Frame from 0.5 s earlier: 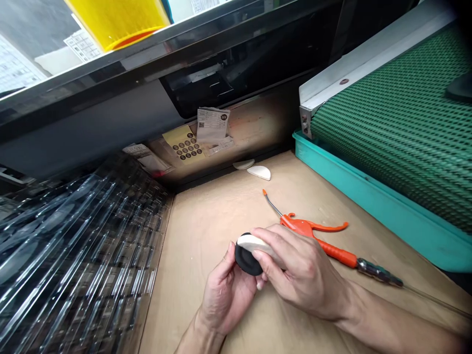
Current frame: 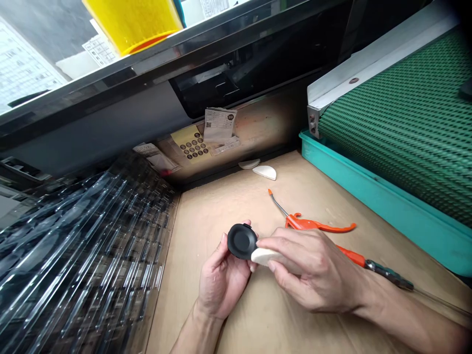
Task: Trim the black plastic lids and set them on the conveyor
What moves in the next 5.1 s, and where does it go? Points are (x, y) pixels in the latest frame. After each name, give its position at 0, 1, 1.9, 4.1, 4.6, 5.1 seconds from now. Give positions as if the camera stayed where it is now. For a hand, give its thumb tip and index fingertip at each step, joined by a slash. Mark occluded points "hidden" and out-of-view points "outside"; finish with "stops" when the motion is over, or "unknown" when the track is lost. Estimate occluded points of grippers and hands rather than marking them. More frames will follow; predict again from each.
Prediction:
black plastic lid: (242, 241) (246, 244) (251, 247) (219, 243) (216, 242) (221, 237)
white half-moon pad: (271, 259) (279, 240) (271, 253) (296, 278) stops
orange air blow gun: (311, 227) (311, 227) (311, 227) hidden hidden (328, 261)
left hand: (229, 232)/(247, 224) (232, 237)/(250, 223) (237, 242)/(250, 232) (205, 231)/(223, 223) (205, 231)/(222, 224) (209, 228)/(222, 219)
right hand: (276, 261)/(256, 249) (277, 239)/(265, 228) (271, 254)/(256, 241) unknown

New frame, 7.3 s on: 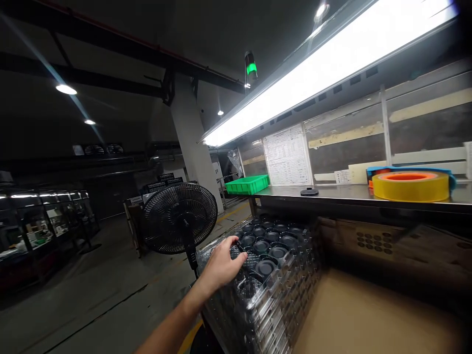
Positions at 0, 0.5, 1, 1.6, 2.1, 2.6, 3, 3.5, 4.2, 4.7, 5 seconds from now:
left hand: (245, 254)/(240, 240) (254, 261)/(248, 250) unknown

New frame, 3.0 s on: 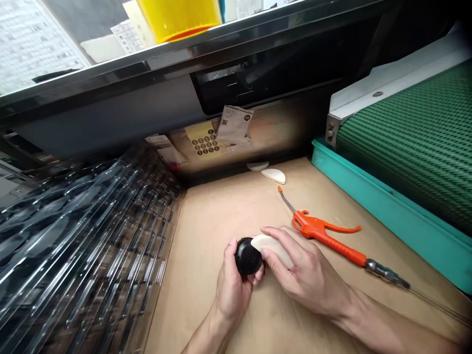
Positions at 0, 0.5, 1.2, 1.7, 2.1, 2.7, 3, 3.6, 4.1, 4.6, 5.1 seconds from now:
black plastic lid: (249, 256) (247, 257) (248, 255) (249, 258) (248, 256) (244, 255) (243, 254) (260, 254) (241, 246) (241, 258) (245, 262)
white half-moon pad: (272, 250) (256, 257) (261, 272) (269, 253) (263, 263) (276, 255) (278, 254) (290, 241) (288, 238) (275, 263) (271, 252)
left hand: (237, 237)/(259, 250) (239, 239)/(255, 244) (241, 237)/(261, 244) (244, 237)/(263, 252) (245, 235)/(258, 253) (243, 234)/(265, 246) (242, 234)/(265, 242) (263, 255)/(264, 243) (233, 233)/(253, 232) (236, 238)/(257, 240) (240, 238)/(266, 253)
right hand: (270, 250)/(261, 232) (264, 268)/(247, 252) (271, 274)/(254, 267) (272, 256)/(260, 251) (271, 263)/(258, 260) (282, 257)/(275, 257) (285, 257)/(273, 254) (289, 246)/(278, 241) (290, 248)/(275, 235) (274, 269)/(258, 250) (277, 257)/(262, 243)

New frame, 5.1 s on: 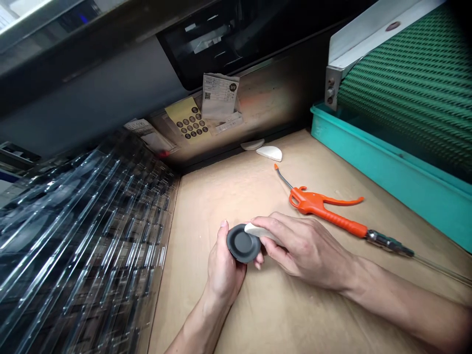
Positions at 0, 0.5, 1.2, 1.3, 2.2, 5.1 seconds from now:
black plastic lid: (243, 243) (245, 246) (244, 246) (243, 246) (246, 243) (201, 223)
white half-moon pad: (262, 232) (245, 244) (247, 245) (247, 246) (257, 235) (284, 244)
left hand: (230, 220)/(258, 233) (227, 221)/(253, 244) (223, 222)/(255, 235) (221, 223)/(255, 234) (226, 219)/(261, 232) (189, 216)/(203, 209)
right hand: (268, 237)/(252, 223) (258, 249)/(239, 237) (258, 253)/(240, 240) (259, 252)/(241, 242) (269, 242)/(252, 235) unknown

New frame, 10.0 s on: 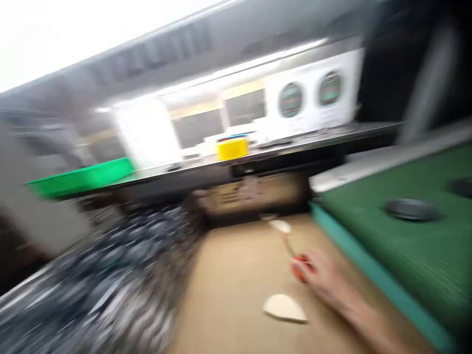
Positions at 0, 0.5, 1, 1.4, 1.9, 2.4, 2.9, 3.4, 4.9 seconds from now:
black plastic lid: (412, 209) (412, 209) (334, 219) (268, 273) (272, 288) (277, 290) (273, 287) stops
white half-moon pad: (285, 308) hidden hidden hidden (287, 274) (288, 278) (277, 287) (287, 278) (288, 281)

